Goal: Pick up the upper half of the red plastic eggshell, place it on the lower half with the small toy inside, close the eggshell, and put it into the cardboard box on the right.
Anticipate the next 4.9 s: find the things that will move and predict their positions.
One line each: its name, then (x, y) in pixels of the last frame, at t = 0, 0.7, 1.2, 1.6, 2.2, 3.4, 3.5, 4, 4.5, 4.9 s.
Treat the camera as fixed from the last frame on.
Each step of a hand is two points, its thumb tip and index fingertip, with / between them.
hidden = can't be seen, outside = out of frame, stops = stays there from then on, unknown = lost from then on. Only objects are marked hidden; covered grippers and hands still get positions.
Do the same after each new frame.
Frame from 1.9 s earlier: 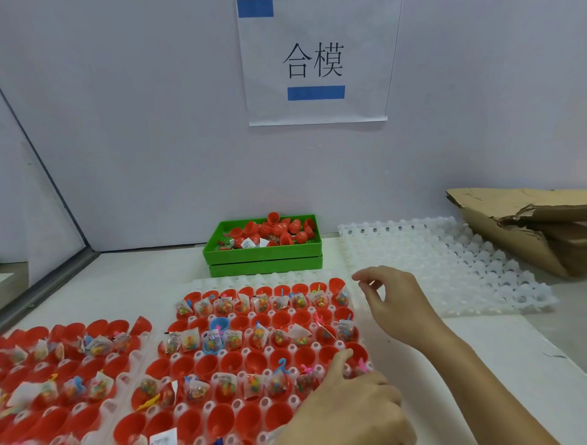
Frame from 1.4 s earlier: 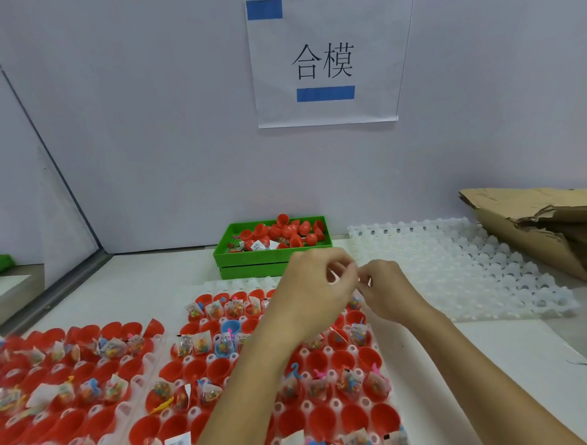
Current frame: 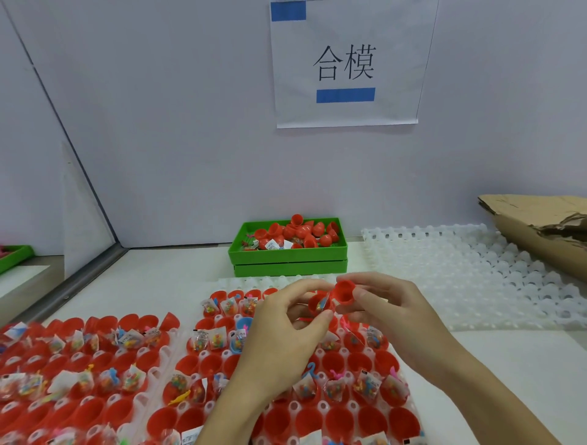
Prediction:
left hand: (333, 312)/(341, 286) (330, 308)/(334, 300) (330, 313)/(333, 308) (330, 305)/(326, 306) (327, 298)/(340, 279) (330, 308)/(331, 281) (326, 308)/(331, 284) (325, 316)/(338, 292) (339, 304)/(332, 277) (325, 313)/(331, 289)
right hand: (352, 291)/(336, 281) (356, 293)/(339, 282) (334, 320)/(324, 296) (335, 313)/(333, 287) (331, 307)/(333, 282) (339, 301)/(336, 280) (337, 303)/(332, 285) (339, 310)/(324, 292) (338, 302)/(336, 277) (339, 310)/(329, 289)

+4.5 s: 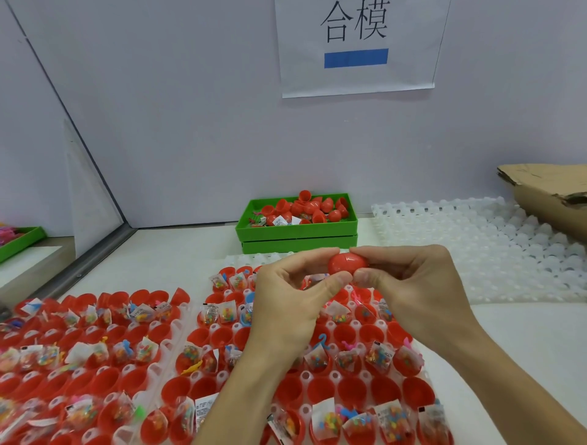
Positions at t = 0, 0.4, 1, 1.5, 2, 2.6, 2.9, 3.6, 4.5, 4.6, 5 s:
red plastic eggshell with toy: (347, 265) (341, 276) (338, 268) (342, 271) (349, 266) (353, 259) (347, 269) (348, 275) (322, 266) (324, 270) (335, 266)
left hand: (352, 274)/(344, 248) (336, 286)/(342, 261) (341, 278)/(342, 250) (347, 284)/(342, 240) (359, 281)/(358, 249) (342, 260)/(348, 247) (338, 265)/(346, 260) (335, 266)/(363, 283) (348, 268)/(322, 253) (353, 271)/(326, 255) (350, 274)/(342, 255)
right hand: (350, 274)/(349, 247) (351, 282)/(341, 260) (351, 276)/(338, 247) (326, 280)/(327, 254) (346, 263)/(330, 256) (334, 277)/(338, 228) (330, 295)/(332, 233) (341, 287)/(330, 256) (346, 265)/(333, 256) (340, 268)/(329, 260) (343, 262)/(338, 257)

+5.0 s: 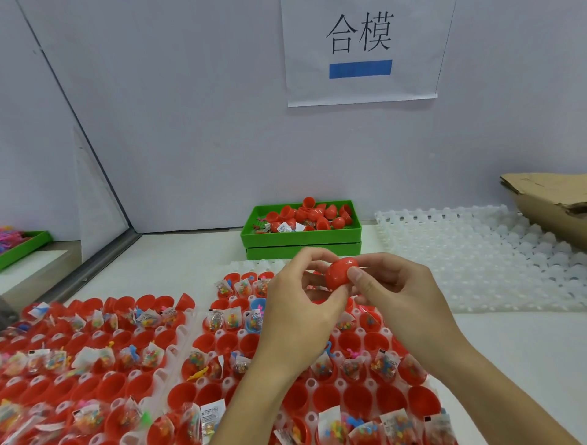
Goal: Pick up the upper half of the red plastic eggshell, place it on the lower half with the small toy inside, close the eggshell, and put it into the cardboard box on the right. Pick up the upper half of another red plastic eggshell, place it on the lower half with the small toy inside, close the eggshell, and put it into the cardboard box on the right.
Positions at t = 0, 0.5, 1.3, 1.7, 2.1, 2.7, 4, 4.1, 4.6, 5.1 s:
red plastic eggshell with toy: (341, 273) (334, 263) (333, 274) (351, 266) (350, 270) (329, 265) outside outside hidden hidden
left hand: (355, 281)/(348, 263) (324, 263)/(344, 257) (353, 282)/(341, 258) (362, 280)/(354, 245) (351, 277)/(361, 254) (339, 280)/(334, 248) (331, 287)/(360, 269) (331, 286)/(358, 274) (303, 276)/(320, 277) (313, 278)/(330, 278)
right hand: (349, 270)/(344, 264) (342, 279)/(343, 257) (345, 278)/(341, 260) (360, 270)/(340, 253) (354, 278)/(342, 259) (331, 276)/(330, 253) (483, 216)/(470, 198) (456, 237)/(433, 223) (400, 277)/(387, 272) (367, 269)/(349, 258)

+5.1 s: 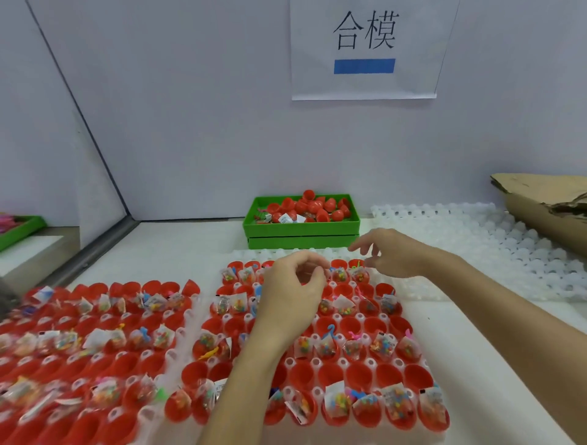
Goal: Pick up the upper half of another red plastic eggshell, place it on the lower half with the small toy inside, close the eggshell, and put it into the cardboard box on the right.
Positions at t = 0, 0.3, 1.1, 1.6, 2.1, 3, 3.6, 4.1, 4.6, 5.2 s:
red plastic eggshell with toy: (359, 271) (359, 271) (337, 263) (345, 262) (358, 268) (358, 271) (360, 271) (366, 270) stops
left hand: (317, 267)/(333, 267) (314, 266)/(330, 265) (352, 275)/(327, 247) (349, 280)/(342, 259) (360, 284)/(354, 263) (359, 277)/(359, 262) (360, 279)/(366, 254) (359, 276)/(369, 260) (364, 273)/(358, 245) (360, 279)/(366, 251)
right hand: (364, 260)/(347, 249) (359, 262)/(348, 260) (342, 256)/(344, 258) (355, 275)/(358, 252) (365, 281)/(365, 260) (364, 284)/(358, 253) (366, 288)/(362, 256) (371, 285)/(365, 252) (372, 282)/(369, 251) (370, 280)/(365, 251)

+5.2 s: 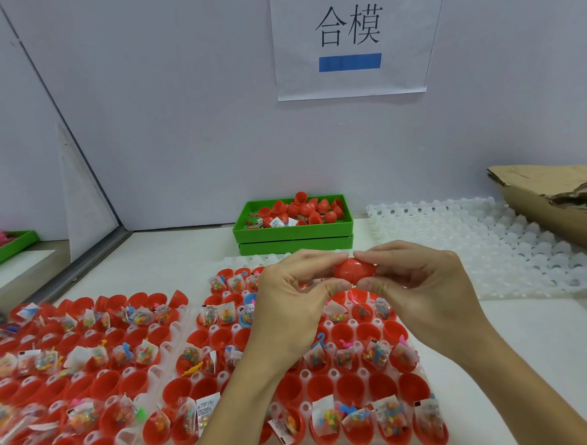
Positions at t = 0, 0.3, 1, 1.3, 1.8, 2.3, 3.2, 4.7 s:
left hand: (349, 283)/(354, 253) (350, 283)/(352, 253) (355, 282)/(354, 246) (355, 283)/(355, 249) (350, 285)/(351, 253) (350, 271)/(347, 241) (332, 286)/(348, 263) (343, 271)/(355, 247)
right hand: (358, 284)/(352, 254) (356, 281)/(353, 251) (358, 271)/(355, 248) (357, 268)/(355, 249) (357, 276)/(349, 253) (355, 281)/(352, 249) (360, 283)/(341, 262) (354, 280)/(349, 254)

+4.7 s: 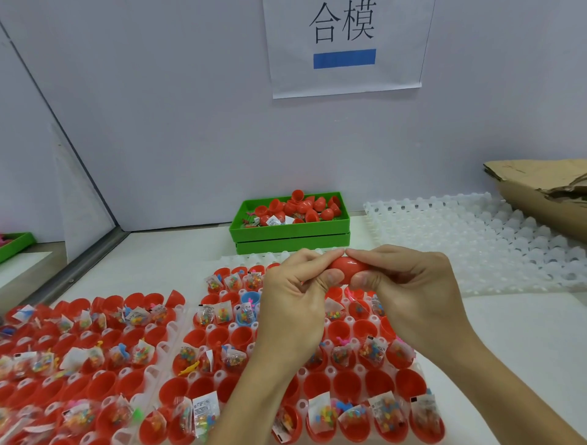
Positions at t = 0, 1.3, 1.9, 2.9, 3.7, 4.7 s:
red plastic eggshell with toy: (348, 269) (355, 266) (356, 268) (335, 268) (346, 274) (342, 276)
left hand: (338, 268)/(350, 244) (357, 294)/(355, 233) (369, 277)/(367, 246) (355, 277)/(345, 252) (349, 281)/(348, 249) (348, 280)/(351, 257)
right hand: (350, 277)/(343, 251) (341, 273)/(336, 249) (348, 276)/(337, 254) (345, 268)/(337, 259) (352, 273)/(348, 274) (330, 283)/(320, 278)

